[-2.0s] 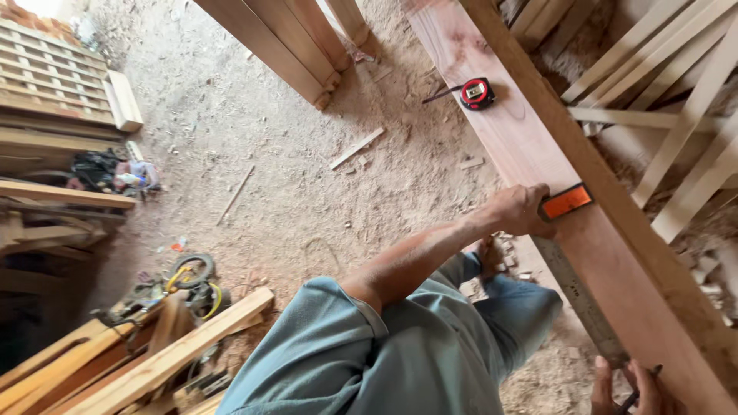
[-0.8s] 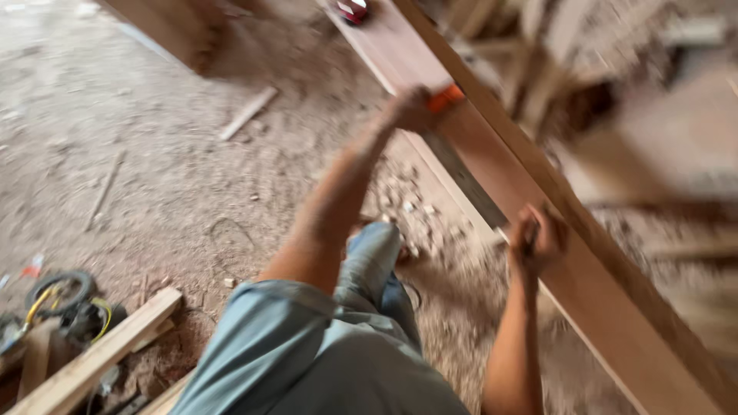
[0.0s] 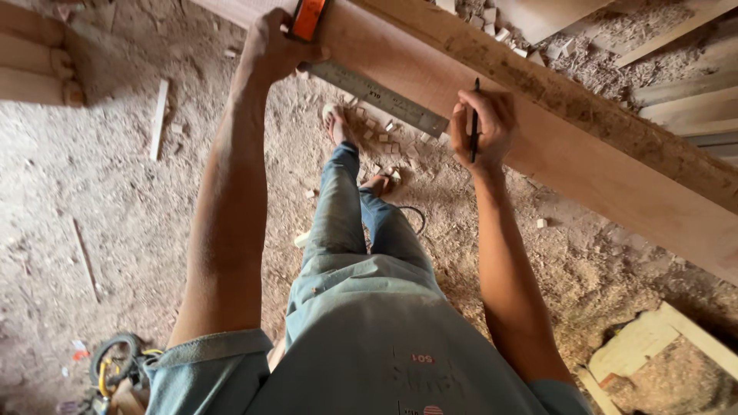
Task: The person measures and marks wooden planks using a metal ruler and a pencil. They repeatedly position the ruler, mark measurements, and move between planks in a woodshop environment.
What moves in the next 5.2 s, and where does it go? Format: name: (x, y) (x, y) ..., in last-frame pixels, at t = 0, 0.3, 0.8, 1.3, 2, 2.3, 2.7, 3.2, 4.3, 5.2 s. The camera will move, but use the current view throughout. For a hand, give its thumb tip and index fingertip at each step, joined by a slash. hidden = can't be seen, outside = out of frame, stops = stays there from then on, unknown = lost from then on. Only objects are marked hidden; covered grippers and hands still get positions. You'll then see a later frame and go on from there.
metal try square with orange handle: (367, 90) (364, 89) (361, 98) (358, 102) stops
black pencil: (474, 121) (471, 120) (446, 157) (447, 165) (446, 167) (446, 168) (467, 156) (452, 135) (450, 136) (502, 142)
left hand: (330, 48)/(304, 19) (323, 46)/(302, 26) (319, 62)/(292, 48) (316, 65)/(288, 50) stops
right hand: (463, 105)/(462, 94) (461, 103)/(461, 94) (427, 140)/(438, 130) (421, 146)/(438, 138) (420, 147)/(438, 143) (419, 147)/(436, 144) (452, 133)/(448, 126) (429, 119)/(426, 121) (428, 120)/(426, 120) (496, 131)/(476, 125)

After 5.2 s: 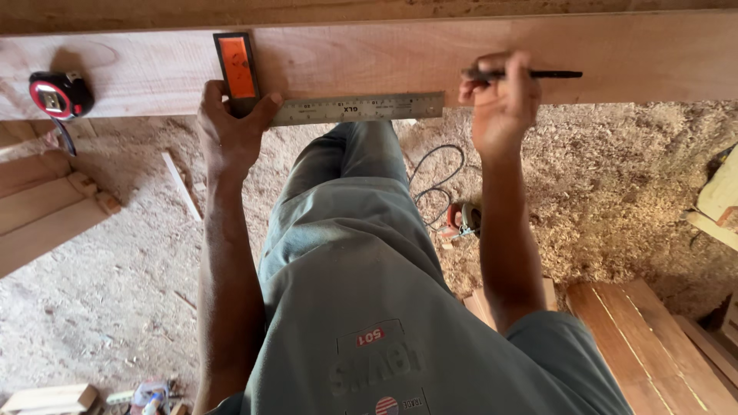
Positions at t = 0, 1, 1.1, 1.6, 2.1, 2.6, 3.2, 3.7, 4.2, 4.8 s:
metal try square with orange handle: (341, 110) (329, 75) (333, 73) (352, 81) (414, 97) (430, 94) (429, 92) (432, 92) (430, 96) (430, 99)
black pencil: (525, 75) (442, 203) (442, 199) (480, 154) (532, 118) (534, 114) (534, 110) (537, 111) (539, 109) (544, 109)
left hand: (276, 97)/(246, 93) (276, 65)/(240, 57) (276, 64)/(238, 53) (290, 75)/(257, 73) (353, 83)/(316, 85) (368, 84)/(326, 84) (371, 84)/(321, 79) (379, 85)/(326, 82) (372, 86)/(330, 86) (373, 92)/(329, 91)
right hand: (512, 65)/(484, 69) (437, 204)/(434, 196) (438, 201)/(435, 195) (474, 153)/(470, 151) (518, 117)/(533, 95) (527, 105)/(537, 89) stops

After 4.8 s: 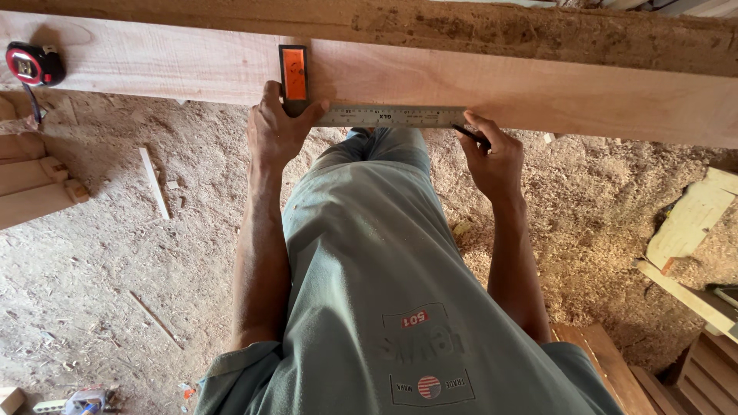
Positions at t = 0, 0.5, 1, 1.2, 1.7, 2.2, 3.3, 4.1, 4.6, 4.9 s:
metal try square with orange handle: (376, 116) (375, 113) (376, 110) (378, 109) (380, 106) (378, 108) (375, 114) (383, 112) (373, 96) (377, 91)
black pencil: (472, 136) (466, 134) (464, 139) (462, 141) (462, 144) (461, 143) (465, 144) (502, 141) (534, 125) (528, 116)
left hand: (326, 104)/(290, 100) (326, 101)/(290, 100) (328, 98)/(292, 99) (329, 96)/(293, 97) (331, 93)/(296, 94) (327, 95)/(295, 97) (324, 98)/(291, 103) (332, 100)/(298, 103) (324, 83)/(294, 83) (337, 78)/(297, 77)
right hand: (460, 132)/(469, 114) (464, 134)/(467, 114) (462, 135)/(470, 112) (458, 134)/(471, 110) (460, 136)/(472, 113) (463, 134)/(469, 117) (455, 134)/(473, 111) (500, 134)/(518, 113) (526, 133)/(536, 102) (529, 132)/(536, 97)

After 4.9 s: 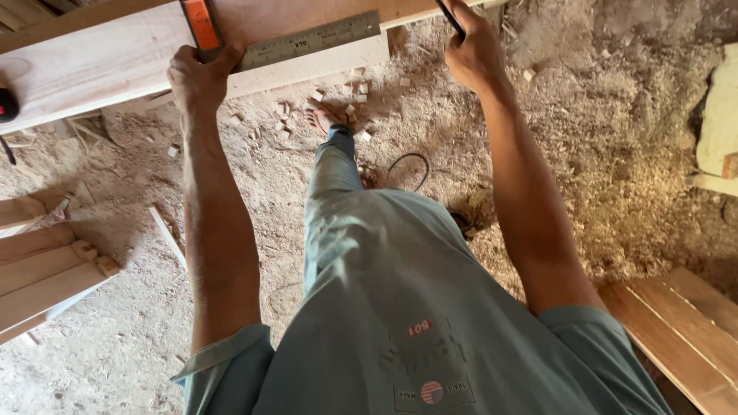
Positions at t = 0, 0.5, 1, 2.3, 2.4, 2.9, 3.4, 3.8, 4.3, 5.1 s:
metal try square with orange handle: (293, 46) (294, 44) (313, 46) (321, 45) (321, 46) (318, 47) (318, 53) (319, 50) (321, 49) (325, 39)
black pencil: (451, 18) (444, 26) (414, 63) (474, 7) outside outside outside outside outside outside
left hand: (245, 39)/(213, 56) (243, 43)/(216, 55) (261, 49)/(232, 67) (268, 45)/(241, 64) (267, 46)/(241, 64) (266, 49)/(236, 64) (262, 53)/(235, 68) (266, 50)/(237, 66) (268, 51)/(240, 66) (265, 42)/(237, 55)
right hand: (460, 34)/outside (446, 38)/outside (413, 54)/(413, 31) outside outside outside outside outside outside outside

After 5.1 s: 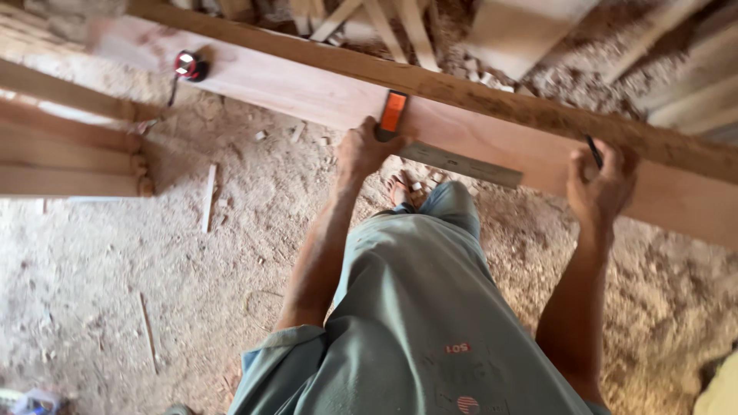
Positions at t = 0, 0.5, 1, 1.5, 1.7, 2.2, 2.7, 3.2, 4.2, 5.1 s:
metal try square with orange handle: (450, 163) (452, 162) (447, 163) (448, 163) (449, 161) (451, 159) (451, 155) (411, 234) (343, 266) (356, 260)
black pencil: (594, 152) (597, 153) (595, 154) (596, 153) (598, 150) (604, 145) (602, 141) (533, 269) (442, 290) (443, 307)
left hand: (407, 141)/(379, 133) (412, 142)/(380, 134) (411, 143)/(379, 140) (411, 143)/(379, 137) (412, 141)/(380, 132) (413, 138)/(382, 130) (414, 135)/(387, 130) (368, 232)/(374, 225) (316, 262)/(328, 275) (338, 258)/(337, 270)
right hand: (578, 155)/(597, 143) (581, 154)/(600, 143) (578, 159)/(601, 145) (579, 158)/(600, 145) (579, 154)/(601, 141) (581, 152)/(604, 141) (583, 150)/(607, 136) (523, 261)/(525, 260) (434, 292)/(438, 293) (436, 310)/(436, 308)

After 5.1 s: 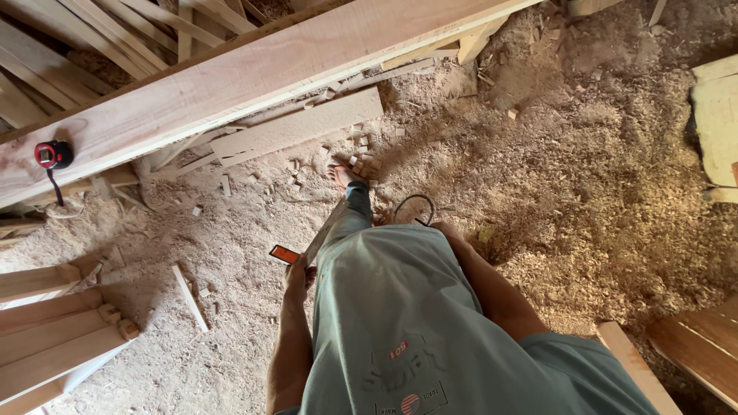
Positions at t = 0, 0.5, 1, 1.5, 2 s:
left hand: (304, 245)/(311, 256) (308, 254)/(314, 264) (312, 254)/(318, 267) (316, 256)/(321, 266) (315, 259)/(327, 267)
right hand: (418, 230)/(419, 231) (405, 221)/(408, 218) (404, 218)/(409, 218) (409, 222)/(411, 220) (409, 223)/(411, 221)

